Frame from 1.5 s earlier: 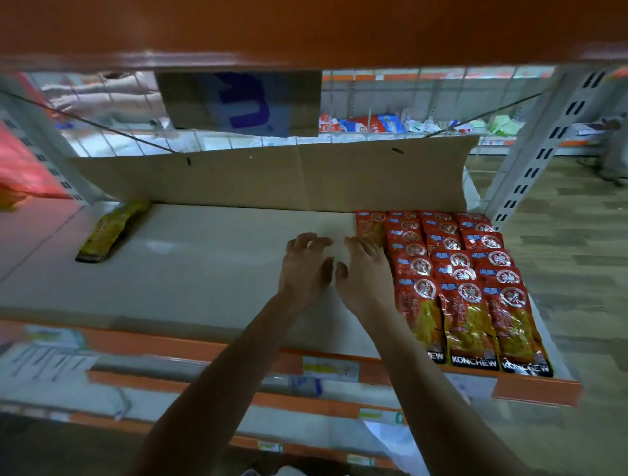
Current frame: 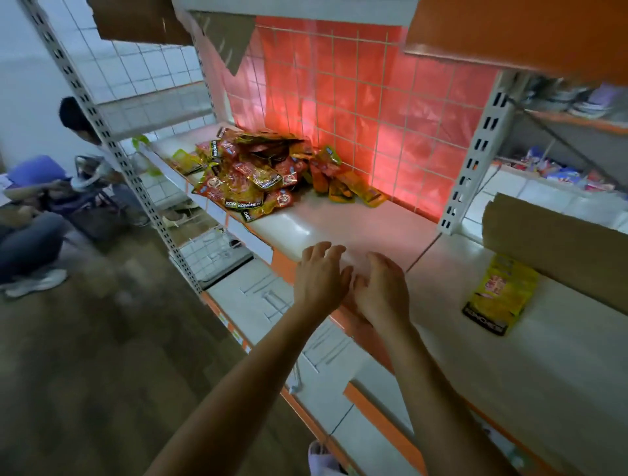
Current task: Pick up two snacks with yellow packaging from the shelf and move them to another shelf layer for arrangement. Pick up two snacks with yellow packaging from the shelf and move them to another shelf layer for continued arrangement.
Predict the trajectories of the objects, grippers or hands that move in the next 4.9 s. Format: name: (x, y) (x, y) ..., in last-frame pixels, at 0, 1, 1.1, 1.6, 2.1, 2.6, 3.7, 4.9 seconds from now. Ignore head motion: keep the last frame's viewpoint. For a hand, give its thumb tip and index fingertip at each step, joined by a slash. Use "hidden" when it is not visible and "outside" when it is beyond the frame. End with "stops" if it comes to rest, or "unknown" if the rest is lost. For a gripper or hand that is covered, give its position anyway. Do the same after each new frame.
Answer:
yellow snack packet: hidden hidden hidden (271, 143) (281, 156) (311, 158) (477, 235) (503, 311)
yellow snack packet: hidden hidden hidden hidden hidden hidden (414, 238) (459, 289)
left hand: (349, 264)/(342, 242) (250, 154)/(248, 143) (237, 147)/(241, 133) (260, 136)/(261, 136) (271, 144)/(264, 149) (276, 148)/(283, 139) (403, 231)/(413, 211) (464, 273)/(467, 269)
right hand: (360, 270)/(367, 250) (281, 160)/(288, 150) (277, 150)/(283, 137) (272, 155)/(274, 133) (290, 163)/(284, 149) (310, 178)/(306, 156) (495, 229)/(481, 235) (520, 293)/(529, 293)

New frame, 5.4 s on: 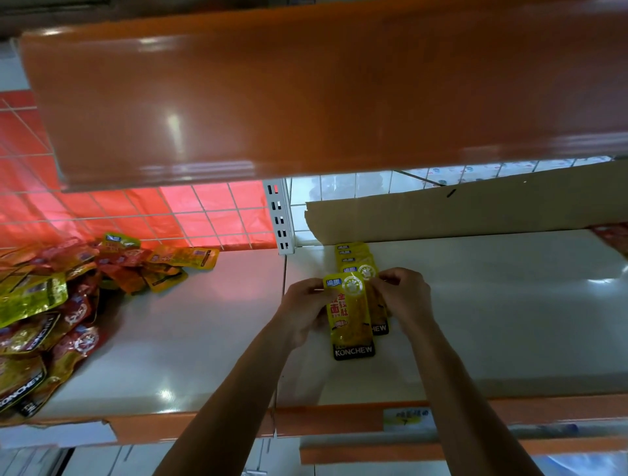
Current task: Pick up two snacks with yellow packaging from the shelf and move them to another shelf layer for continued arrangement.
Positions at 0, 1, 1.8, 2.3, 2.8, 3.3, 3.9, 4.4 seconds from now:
yellow snack packet: (373, 297) (364, 275) (363, 270) stops
yellow snack packet: (349, 315) (369, 316) (368, 314) (360, 303) stops
yellow snack packet: (29, 299) (29, 299) (29, 299) (29, 299) (29, 299) (29, 299) (29, 299) (57, 298)
left hand: (336, 298)/(340, 291) (351, 289)/(344, 288) (347, 287)/(347, 283) (291, 273)/(289, 262) (121, 282)/(118, 262) (34, 304)/(35, 280) outside outside
right hand: (373, 276)/(376, 275) (383, 268)/(380, 276) (384, 271)/(384, 277) (306, 262)/(307, 262) (140, 278)/(142, 274) (50, 268)/(51, 257) (21, 310)/outside (53, 301)/(33, 287)

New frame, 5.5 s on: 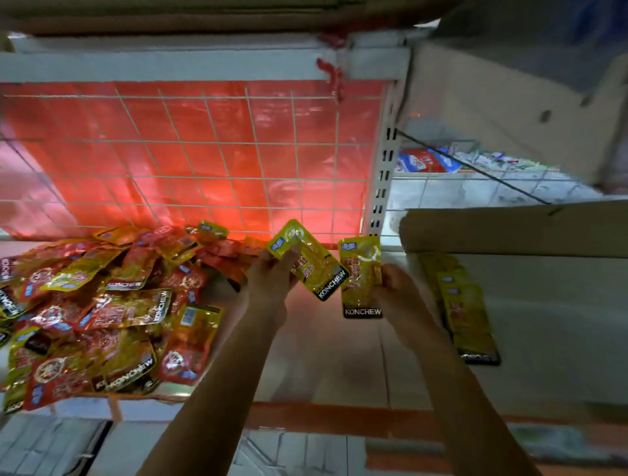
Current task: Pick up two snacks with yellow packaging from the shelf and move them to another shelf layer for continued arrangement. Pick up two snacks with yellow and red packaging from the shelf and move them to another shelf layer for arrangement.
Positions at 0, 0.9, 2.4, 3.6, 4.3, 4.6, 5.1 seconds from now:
yellow snack packet: (308, 259) (434, 324) (476, 362) (481, 361) stops
yellow snack packet: (361, 277) (484, 339) (474, 313) (472, 314) hidden hidden hidden
yellow snack packet: (83, 268) (83, 268) (83, 268) (83, 268) (83, 268) (89, 259) (99, 247)
red snack packet: hidden hidden hidden (176, 243) (176, 243) (176, 243) (148, 244)
left hand: (295, 249)/(296, 246) (422, 309)/(427, 303) (463, 338)/(455, 328) (289, 286)/(277, 267) (111, 272)/(94, 253) (96, 282)/(79, 264) (100, 248)/(94, 247)
right hand: (366, 284)/(362, 282) (494, 325)/(486, 327) (494, 325)/(486, 328) (304, 291)/(300, 277) (130, 290)/(138, 249) (127, 289)/(129, 249) (162, 227)/(151, 237)

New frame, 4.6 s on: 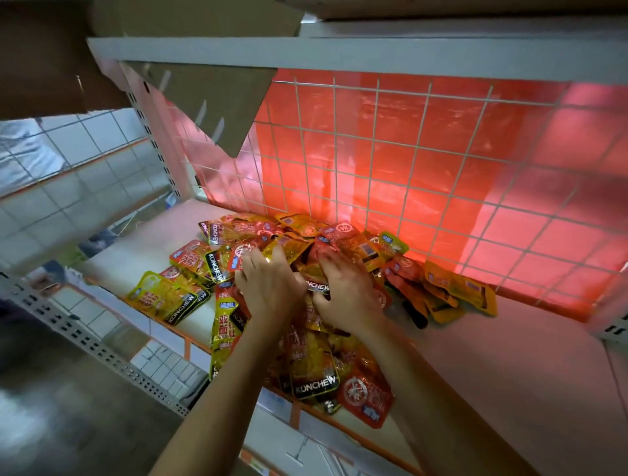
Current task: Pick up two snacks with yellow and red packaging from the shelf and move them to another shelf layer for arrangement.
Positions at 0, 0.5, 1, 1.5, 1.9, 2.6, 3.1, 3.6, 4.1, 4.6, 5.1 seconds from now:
yellow snack packet: (286, 247) (308, 242) (417, 263) (564, 333) outside outside outside outside stops
red snack packet: (362, 251) (343, 248) (436, 299) (584, 373) outside outside outside outside outside outside outside
left hand: (288, 272)/(275, 249) (310, 244)/(303, 241) (416, 273)/(416, 292) (558, 342)/(560, 332) outside outside outside outside outside outside outside
right hand: (313, 287)/(319, 246) (380, 240)/(366, 248) (488, 276)/(478, 285) outside outside outside outside outside outside outside unknown

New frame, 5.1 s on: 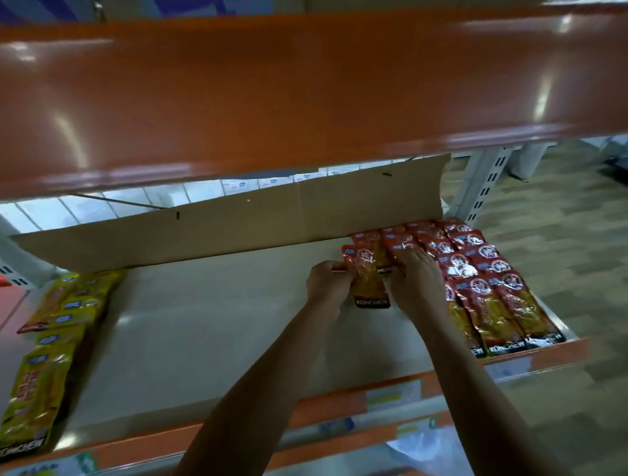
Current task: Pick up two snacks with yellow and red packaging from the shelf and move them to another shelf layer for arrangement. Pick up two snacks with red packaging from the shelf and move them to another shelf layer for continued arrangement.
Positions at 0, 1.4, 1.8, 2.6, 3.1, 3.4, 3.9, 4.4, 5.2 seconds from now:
red snack packet: (366, 276) (375, 255) stops
left hand: (353, 266)/(351, 265) (357, 257)/(347, 249) (277, 277)/(271, 259) outside outside outside outside outside outside
right hand: (401, 268)/(397, 258) (382, 264)/(383, 252) (286, 286)/(287, 263) outside outside outside outside outside outside

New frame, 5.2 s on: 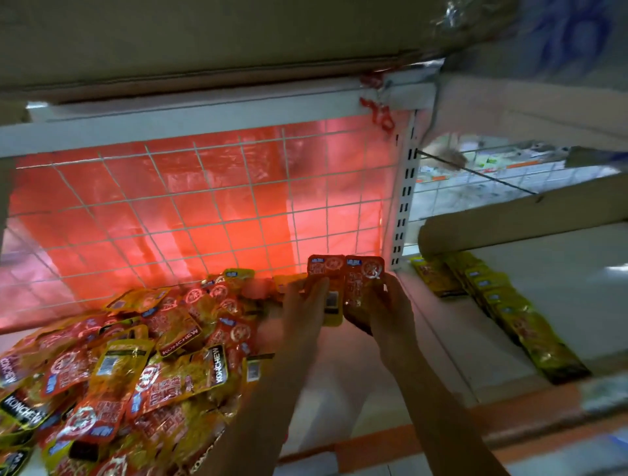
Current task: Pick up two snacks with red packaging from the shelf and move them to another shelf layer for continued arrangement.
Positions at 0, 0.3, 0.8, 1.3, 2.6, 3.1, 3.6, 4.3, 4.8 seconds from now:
red snack packet: (326, 288) (431, 293) (625, 312) outside outside outside outside outside outside
red snack packet: (363, 291) (465, 291) outside outside outside outside outside outside outside
left hand: (324, 279)/(323, 279) (444, 289)/(426, 304) outside outside outside outside outside outside outside
right hand: (367, 284)/(369, 273) (473, 289)/(474, 281) outside outside outside unknown

